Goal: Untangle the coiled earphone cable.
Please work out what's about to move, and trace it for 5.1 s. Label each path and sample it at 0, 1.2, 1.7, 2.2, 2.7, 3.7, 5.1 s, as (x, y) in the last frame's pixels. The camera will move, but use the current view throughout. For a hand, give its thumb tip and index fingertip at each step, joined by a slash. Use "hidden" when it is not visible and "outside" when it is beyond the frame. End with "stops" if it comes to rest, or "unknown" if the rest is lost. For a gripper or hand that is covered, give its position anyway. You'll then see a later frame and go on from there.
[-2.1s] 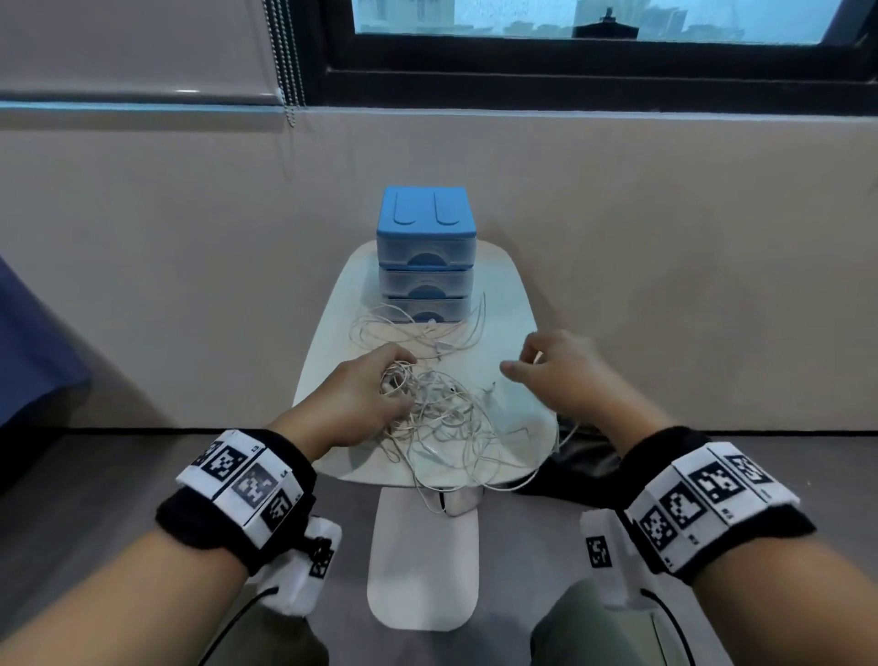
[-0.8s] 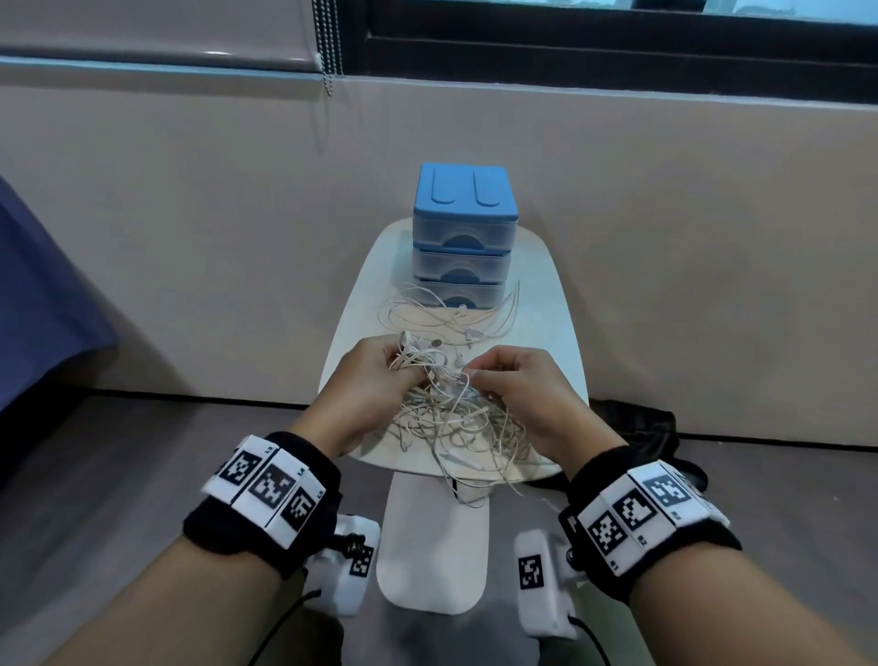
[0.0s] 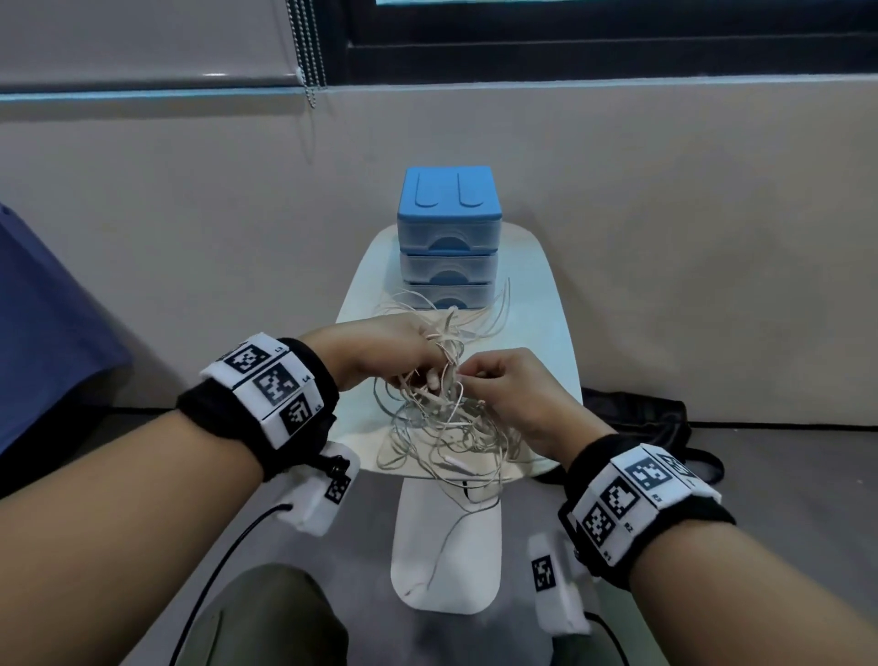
tangled white earphone cables: (442, 409) (456, 380) (463, 402) (459, 387) (460, 422) (473, 362) (472, 413)
left hand: (439, 371)/(449, 383) (470, 330)/(447, 286) (462, 345)/(463, 358) (466, 310)/(458, 326) (483, 376)/(481, 370) (492, 312)/(486, 310) (456, 380)/(470, 336)
right hand: (452, 382)/(450, 387) (438, 273)/(453, 281) (512, 220)/(506, 220) (458, 314)/(477, 312) (598, 24)/(568, 70) (498, 244)/(497, 255) (503, 383)/(498, 403)

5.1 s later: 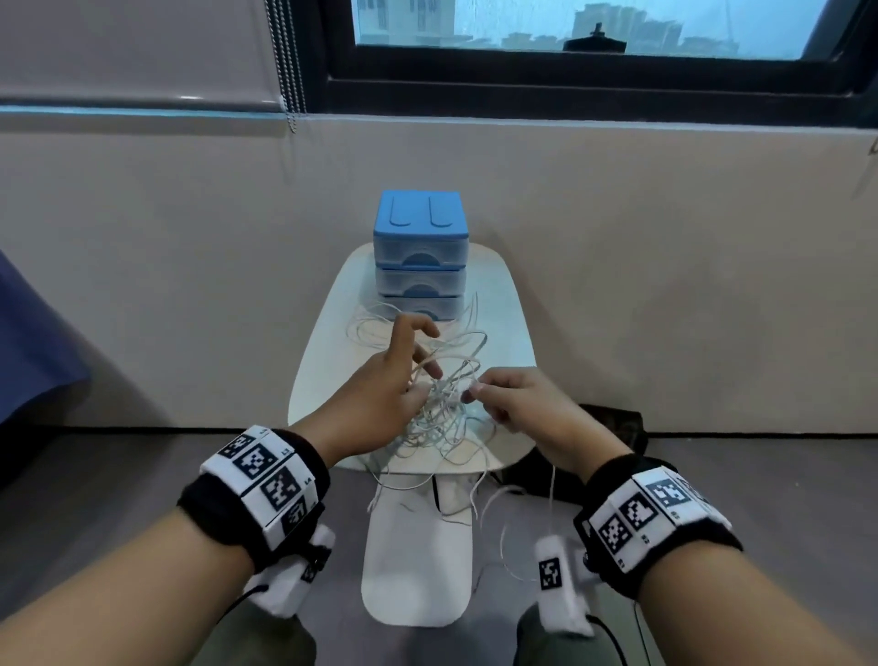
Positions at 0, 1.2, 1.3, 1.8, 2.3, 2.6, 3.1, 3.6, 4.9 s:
tangled white earphone cables: (442, 412) (445, 420) (444, 420) (440, 425) (431, 396) (429, 380) (429, 399) (434, 394) (438, 377)
left hand: (426, 381)/(439, 340) (442, 390)/(451, 388) (443, 390)/(452, 392) (452, 376)/(446, 386) (447, 323)/(435, 342) (436, 315)/(434, 337) (443, 338)/(442, 358) (423, 307)/(429, 328) (437, 317)/(470, 250)
right hand: (470, 385)/(465, 403) (471, 392)/(465, 412) (472, 389)/(466, 411) (482, 387)/(479, 368) (462, 349)/(471, 342) (462, 329)/(455, 328) (444, 348)/(451, 356) (458, 367)/(461, 372) (463, 259)/(446, 254)

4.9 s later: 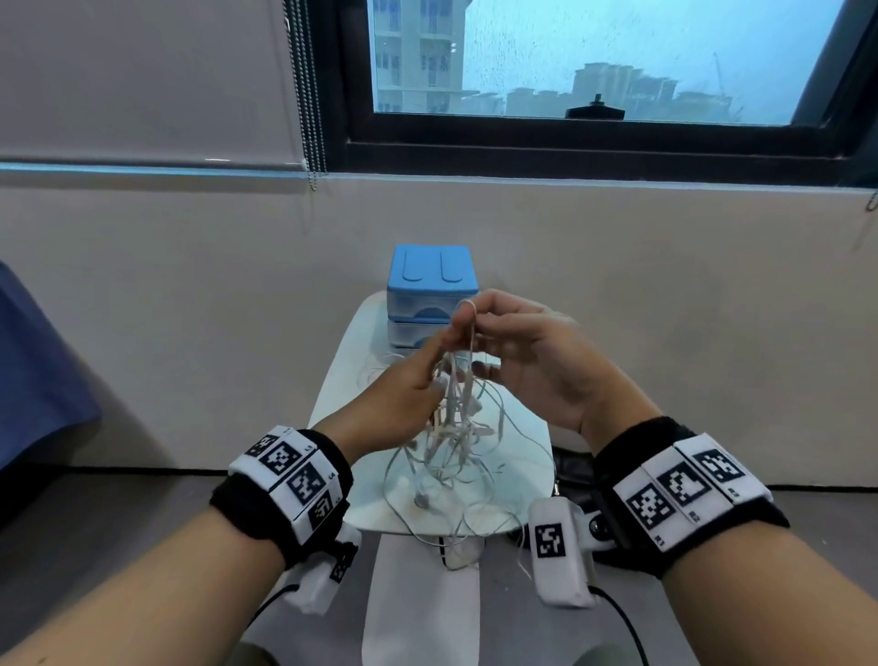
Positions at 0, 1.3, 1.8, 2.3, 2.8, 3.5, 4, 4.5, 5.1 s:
tangled white earphone cables: (450, 439) (442, 390) (427, 398) (427, 397) (421, 412) (421, 454) (405, 459) (417, 477) (399, 445)
left hand: (449, 376)/(482, 316) (428, 308)/(429, 321) (422, 313)/(410, 330) (435, 283)/(411, 306) (427, 316)/(415, 331) (439, 361)/(415, 368) (401, 381)/(394, 395) (425, 420)/(416, 433) (376, 363)/(393, 376)
right hand: (476, 326)/(460, 322) (441, 334)/(466, 345) (727, 86)/(747, 124) (460, 273)/(468, 307) (750, 86)/(767, 125) (431, 319)/(422, 386) (550, 276)/(565, 298) (528, 427)/(527, 421) (406, 491)/(420, 504)

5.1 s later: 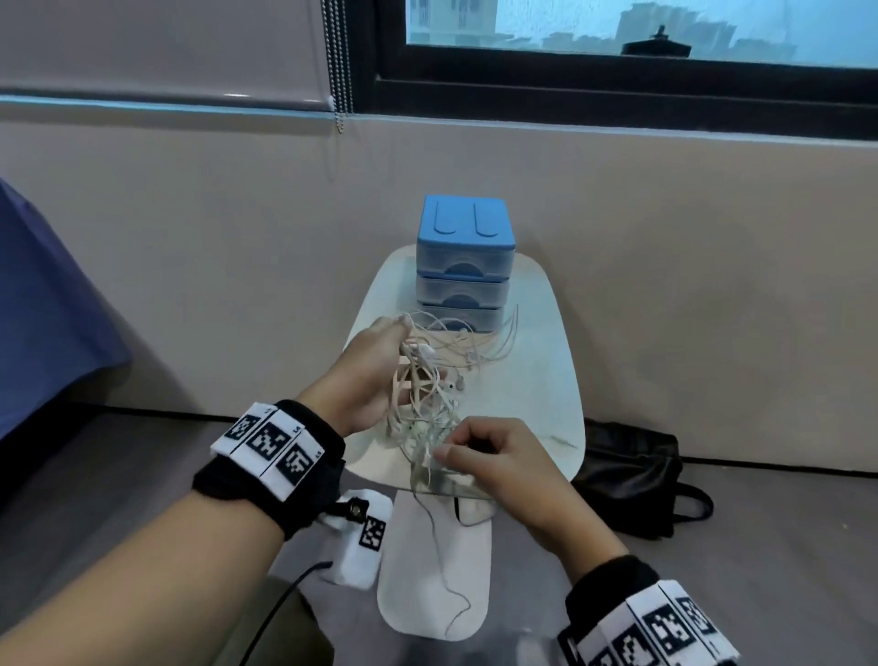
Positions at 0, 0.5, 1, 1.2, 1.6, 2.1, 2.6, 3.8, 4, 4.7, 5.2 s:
tangled white earphone cables: (427, 402) (434, 409) (448, 432) (451, 427) (472, 444) (466, 440) (463, 439) (477, 429) (485, 427) (478, 415) (487, 399)
left hand: (404, 317)/(421, 331) (396, 347)/(415, 353) (425, 403)/(402, 352) (444, 374)/(436, 335) (481, 418)/(479, 420) (459, 400)/(463, 394) (461, 405)/(460, 399) (479, 388)/(481, 383) (489, 389)/(495, 358) (472, 360)/(477, 363) (477, 328)/(472, 357)
right hand: (433, 450)/(447, 463) (450, 433)/(463, 462) (499, 410)/(493, 431) (495, 409)/(492, 431) (505, 439)/(491, 432) (507, 413)/(514, 429) (494, 372)/(498, 392) (494, 380)/(493, 386) (495, 371)/(495, 379) (498, 346)/(490, 334) (526, 275)/(525, 268)

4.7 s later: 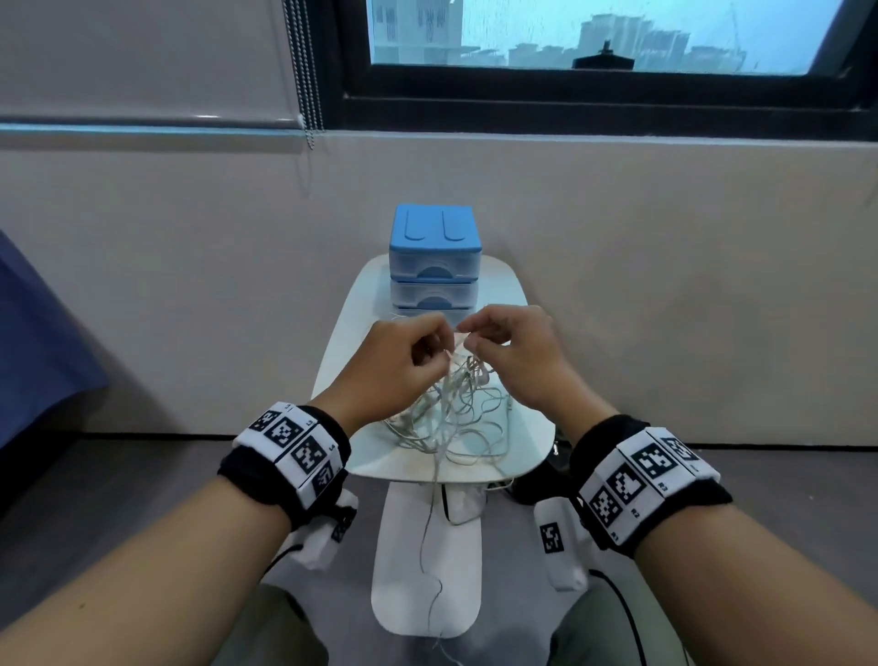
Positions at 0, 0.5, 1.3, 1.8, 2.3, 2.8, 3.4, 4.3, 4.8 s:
tangled white earphone cables: (453, 406) (460, 390) (454, 403) (455, 410) (453, 416) (463, 423) (468, 416) (478, 427) (460, 420)
left hand: (445, 355)/(449, 358) (447, 326)/(445, 353) (440, 260)/(427, 294) (459, 329)/(440, 351) (436, 226)/(435, 207) (476, 375)/(467, 358) (458, 380)/(447, 396) (479, 425)/(480, 416) (455, 412)/(458, 404)
right hand: (469, 341)/(460, 331) (488, 275)/(486, 269) (454, 265)/(459, 222) (515, 162)/(459, 181) (427, 292)/(431, 261) (483, 186)/(464, 217) (594, 156)/(561, 167) (575, 339)/(582, 361) (490, 421)/(489, 390)

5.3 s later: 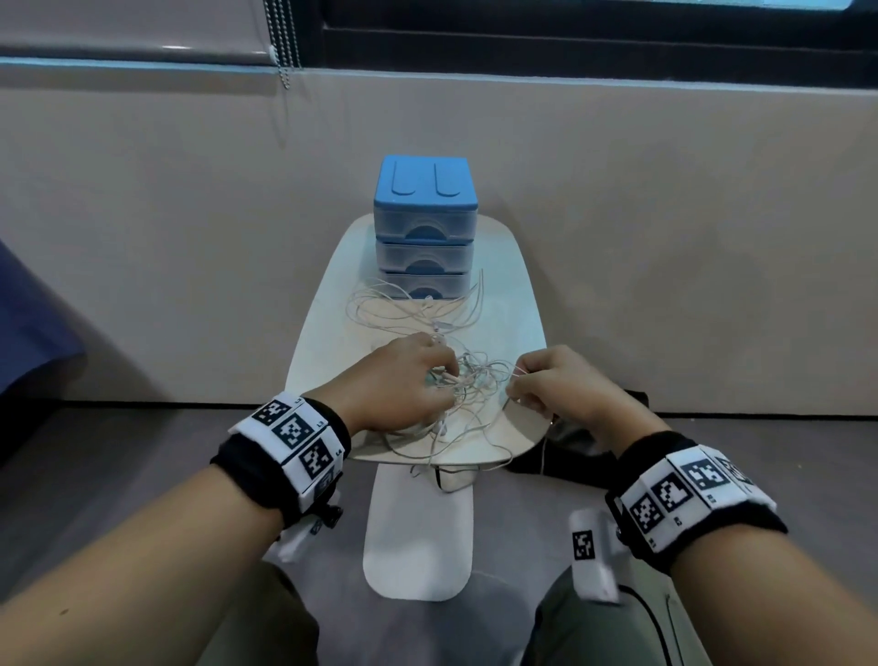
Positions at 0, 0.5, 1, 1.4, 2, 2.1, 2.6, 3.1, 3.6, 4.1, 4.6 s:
tangled white earphone cables: (464, 398) (458, 398) (433, 381) (427, 384) (455, 371) (457, 368) (445, 370) (447, 368) (450, 362) (453, 350) (456, 350)
left hand: (449, 391)/(459, 380) (479, 371)/(499, 361) (456, 296)/(440, 297) (456, 304)/(447, 303) (473, 278)/(478, 273) (473, 275)/(479, 274) (459, 294)/(453, 292) (448, 275)/(438, 274) (441, 255)/(440, 259) (466, 262)/(462, 247) (478, 299)/(472, 298)
right hand: (512, 393)/(522, 399) (490, 338)/(511, 350) (491, 299)/(500, 323) (464, 301)/(486, 333) (478, 286)/(484, 318) (477, 287)/(489, 320) (472, 306)/(478, 316) (476, 295)/(476, 294) (486, 260)/(484, 265) (466, 241)/(472, 258) (484, 217)/(483, 222)

